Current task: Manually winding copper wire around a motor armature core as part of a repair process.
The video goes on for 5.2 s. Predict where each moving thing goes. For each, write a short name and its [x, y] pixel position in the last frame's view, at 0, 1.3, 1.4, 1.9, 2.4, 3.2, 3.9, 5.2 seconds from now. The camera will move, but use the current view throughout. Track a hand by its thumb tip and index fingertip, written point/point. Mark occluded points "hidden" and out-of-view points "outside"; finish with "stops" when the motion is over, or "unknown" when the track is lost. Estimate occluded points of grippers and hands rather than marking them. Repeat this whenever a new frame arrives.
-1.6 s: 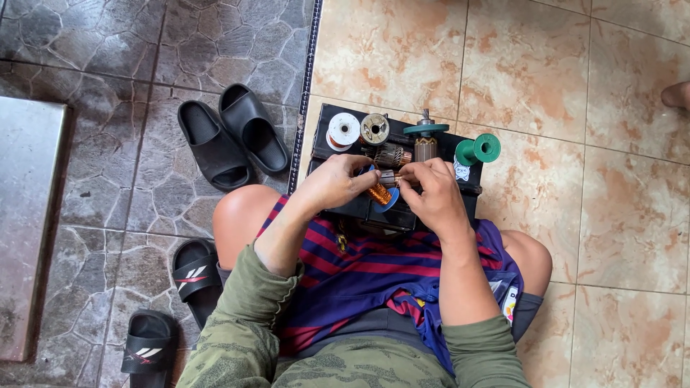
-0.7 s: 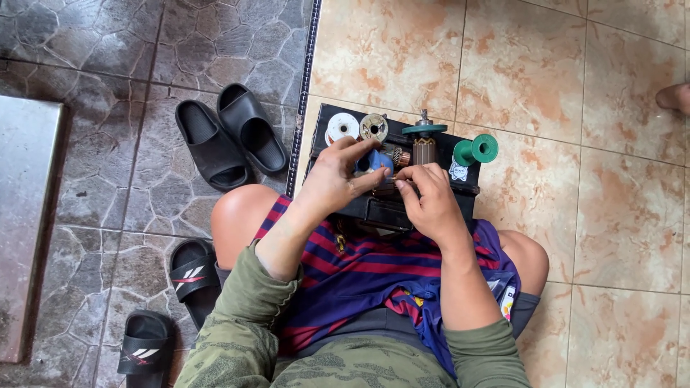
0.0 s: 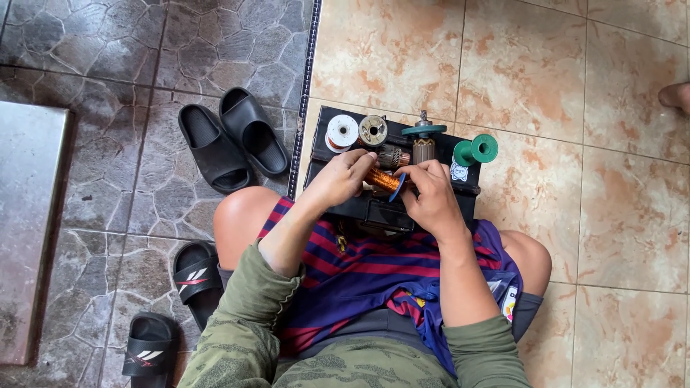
blue spool of copper wire: [382, 180] [369, 162] [371, 173] [382, 179] [366, 162] [378, 186] [377, 150] [374, 149]
left hand: [374, 156]/[375, 176] [383, 166]/[375, 139] [379, 163]/[374, 144] [373, 155]/[379, 172] [351, 140]/[363, 150] [373, 163]/[379, 164] [382, 155]/[367, 141] [368, 142]/[358, 139]
right hand: [404, 186]/[398, 176] [386, 191]/[385, 183] [393, 183]/[389, 179] [401, 183]/[391, 173] [367, 175]/[376, 178] [402, 172]/[402, 168] [391, 186]/[391, 181] [386, 186]/[383, 175]

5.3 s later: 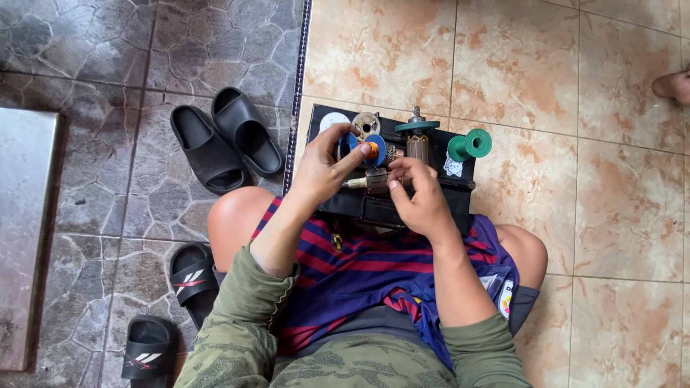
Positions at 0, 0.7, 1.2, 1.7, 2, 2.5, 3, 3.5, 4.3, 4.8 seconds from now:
blue spool of copper wire: [365, 149] [360, 153] [364, 180] [359, 158] [350, 143] [374, 181] [358, 145] [375, 190] [383, 167] [370, 152]
left hand: [370, 151]/[359, 134] [337, 136]/[346, 144] [366, 171]/[367, 162] [340, 139]/[348, 148] [351, 144]/[341, 135] [359, 161]/[366, 170] [360, 153]/[352, 135] [371, 177]/[381, 170] [367, 148]/[378, 157] [350, 139]/[362, 142]
right hand: [391, 185]/[389, 169] [365, 177]/[374, 164] [397, 184]/[407, 172] [366, 170]/[378, 159] [377, 189]/[386, 172] [393, 171]/[403, 163] [376, 187]/[389, 170] [395, 182]/[402, 173] [394, 181]/[404, 167] [370, 177]/[384, 153]

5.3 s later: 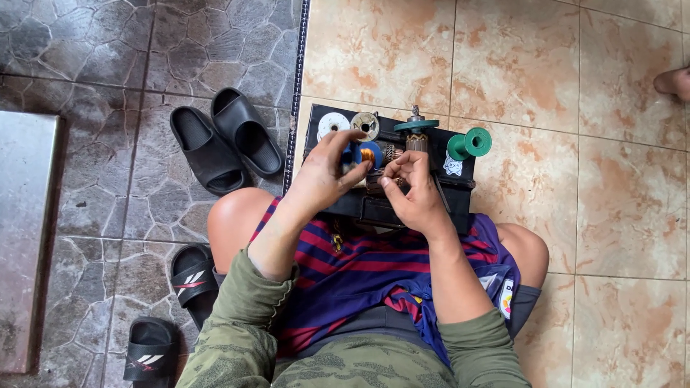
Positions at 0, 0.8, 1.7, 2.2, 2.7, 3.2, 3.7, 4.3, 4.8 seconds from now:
blue spool of copper wire: [364, 155] [377, 181] [383, 167] [368, 152] [365, 149] [364, 182] [373, 184] [363, 144] [369, 183]
left hand: [373, 169]/[369, 134] [365, 165]/[372, 170] [370, 152]/[375, 159] [349, 137]/[360, 142] [374, 165]/[366, 133] [378, 183]/[378, 161] [367, 166]/[376, 163] [369, 157]/[354, 137] [371, 171]/[372, 161]
right hand: [385, 180]/[397, 162] [391, 176]/[387, 159] [393, 178]/[401, 151] [361, 170]/[370, 139] [390, 193]/[400, 170] [395, 192]/[400, 177] [387, 170]/[396, 155] [372, 183]/[382, 165] [386, 180]/[389, 173]

